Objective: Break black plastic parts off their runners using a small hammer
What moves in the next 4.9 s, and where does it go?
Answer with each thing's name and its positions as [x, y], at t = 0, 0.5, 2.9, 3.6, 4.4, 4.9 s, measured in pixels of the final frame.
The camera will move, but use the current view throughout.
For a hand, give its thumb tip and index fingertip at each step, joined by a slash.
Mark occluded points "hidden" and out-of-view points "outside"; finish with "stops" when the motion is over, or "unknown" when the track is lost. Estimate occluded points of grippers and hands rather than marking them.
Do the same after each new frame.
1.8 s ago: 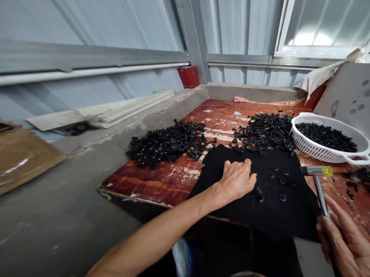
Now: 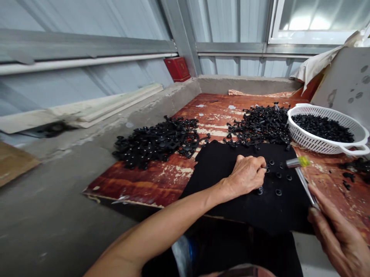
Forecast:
small hammer with yellow and black tips: [310, 195] [301, 181] [324, 192] [303, 203] [297, 199] [315, 201]
black plastic branched piece: [262, 179] [262, 179] [270, 188] [273, 204] [283, 203] [269, 197]
left hand: [262, 170]/[263, 173] [262, 171]/[263, 173] [282, 180]/[277, 179] [268, 190]/[271, 178] [277, 203]/[271, 215] [275, 191]/[270, 202]
right hand: [312, 213]/[309, 188] [308, 204]/[302, 178] [317, 202]/[313, 197] [293, 202]/[290, 202] [287, 199]/[286, 200] [304, 199]/[299, 199]

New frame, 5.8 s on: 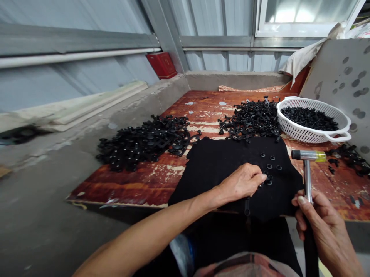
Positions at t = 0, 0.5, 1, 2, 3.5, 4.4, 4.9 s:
small hammer with yellow and black tips: [309, 196] [306, 195] [307, 200] [284, 192] hidden [307, 193] [301, 186]
black plastic branched piece: [257, 189] [257, 190] [258, 190] hidden [259, 186] [272, 190] [278, 190]
right hand: [299, 197]/[297, 199] [299, 196]/[296, 194] [312, 227]/[309, 196] [301, 232]/[286, 190] unknown

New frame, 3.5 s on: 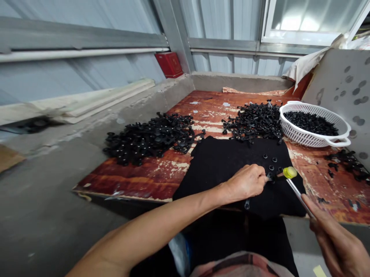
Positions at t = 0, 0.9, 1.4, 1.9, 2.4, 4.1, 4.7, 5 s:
small hammer with yellow and black tips: hidden [308, 193] [303, 186] [297, 186] [321, 205] [308, 191] [307, 185] [311, 181]
black plastic branched piece: [261, 185] [274, 189] [280, 189] [279, 188] [269, 168] stops
left hand: [265, 179]/[261, 187] [273, 187]/[261, 163] [274, 183]/[276, 161] [282, 191]/[285, 184] [270, 168]/[269, 162] [266, 161]/[266, 158] stops

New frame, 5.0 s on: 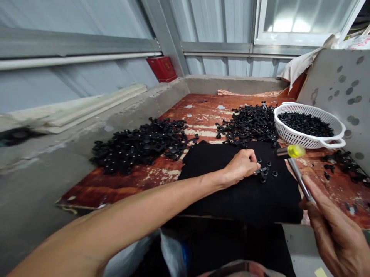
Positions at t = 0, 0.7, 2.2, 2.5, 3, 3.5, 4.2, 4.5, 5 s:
small hammer with yellow and black tips: [304, 187] [294, 184] [300, 200] [302, 202] [303, 202] [302, 202] [298, 197] [296, 191] [309, 199]
black plastic branched piece: [262, 171] [261, 171] [252, 171] [261, 176] [263, 174] stops
left hand: [260, 167]/[257, 165] [258, 167]/[256, 166] [248, 172]/[248, 173] [260, 176]/[259, 175] [261, 172]/[261, 175] [262, 173]/[261, 176] [263, 173]/[261, 178] stops
right hand: [307, 209]/[304, 182] [301, 210]/[295, 184] [306, 223]/[304, 199] [306, 223]/[304, 199] [307, 224]/[305, 200] [307, 223]/[305, 199] [305, 221]/[301, 195] [307, 221]/[301, 194] [310, 223]/[305, 197]

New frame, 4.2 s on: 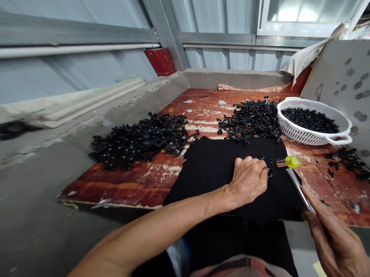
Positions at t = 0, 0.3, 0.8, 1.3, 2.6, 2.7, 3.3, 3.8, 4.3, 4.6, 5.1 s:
small hammer with yellow and black tips: [303, 195] [301, 188] [315, 198] [294, 189] [307, 190] [313, 195] [295, 189] [307, 195] [306, 197] stops
black plastic branched piece: [267, 172] [268, 173] [268, 173] [266, 172] [268, 173] [268, 172] [268, 172] [258, 176] [251, 176] [254, 172] [258, 168]
left hand: [266, 170]/[264, 175] [265, 170]/[264, 175] [265, 171]/[265, 175] [263, 170]/[263, 174] [263, 170]/[264, 175] [263, 170]/[263, 175] [263, 171]/[262, 176] [255, 174]/[263, 169] [246, 165]/[252, 158] [253, 168]/[249, 163] [255, 159]/[257, 162]
right hand: [310, 219]/[307, 193] [312, 219]/[308, 192] [316, 222]/[312, 195] [305, 218]/[298, 192] [311, 215]/[307, 190] [312, 215]/[307, 190] [310, 221]/[304, 195] [309, 216]/[309, 190] [304, 216]/[308, 193] stops

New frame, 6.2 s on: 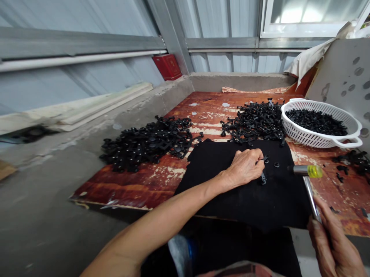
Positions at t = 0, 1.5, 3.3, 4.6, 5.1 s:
small hammer with yellow and black tips: [313, 205] [287, 170] hidden hidden hidden
right hand: [311, 225]/[315, 200] [301, 189]/[286, 164] unknown

